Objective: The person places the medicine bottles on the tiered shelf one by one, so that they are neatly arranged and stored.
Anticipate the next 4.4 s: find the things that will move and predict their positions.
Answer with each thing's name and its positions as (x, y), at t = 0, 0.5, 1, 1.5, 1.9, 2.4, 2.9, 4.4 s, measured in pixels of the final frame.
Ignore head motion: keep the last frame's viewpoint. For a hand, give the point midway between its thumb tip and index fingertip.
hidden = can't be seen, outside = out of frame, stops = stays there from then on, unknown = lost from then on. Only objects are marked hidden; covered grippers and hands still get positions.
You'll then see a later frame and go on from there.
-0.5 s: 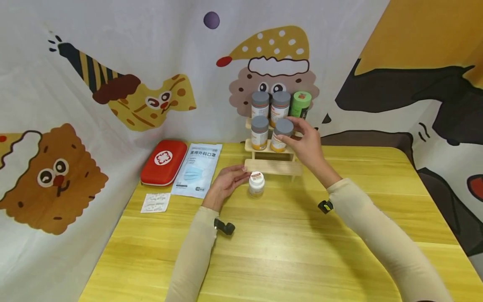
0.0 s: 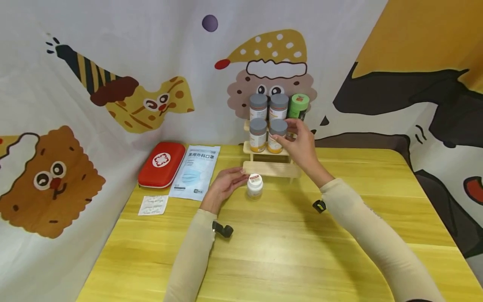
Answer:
small white-capped medicine bottle: (255, 185) (255, 185) (255, 185) (255, 185) (255, 185) (254, 186) (255, 185) (297, 136)
right hand: (281, 129) (282, 128) (285, 134) (274, 159) (259, 178) (255, 180) (257, 180) (302, 129)

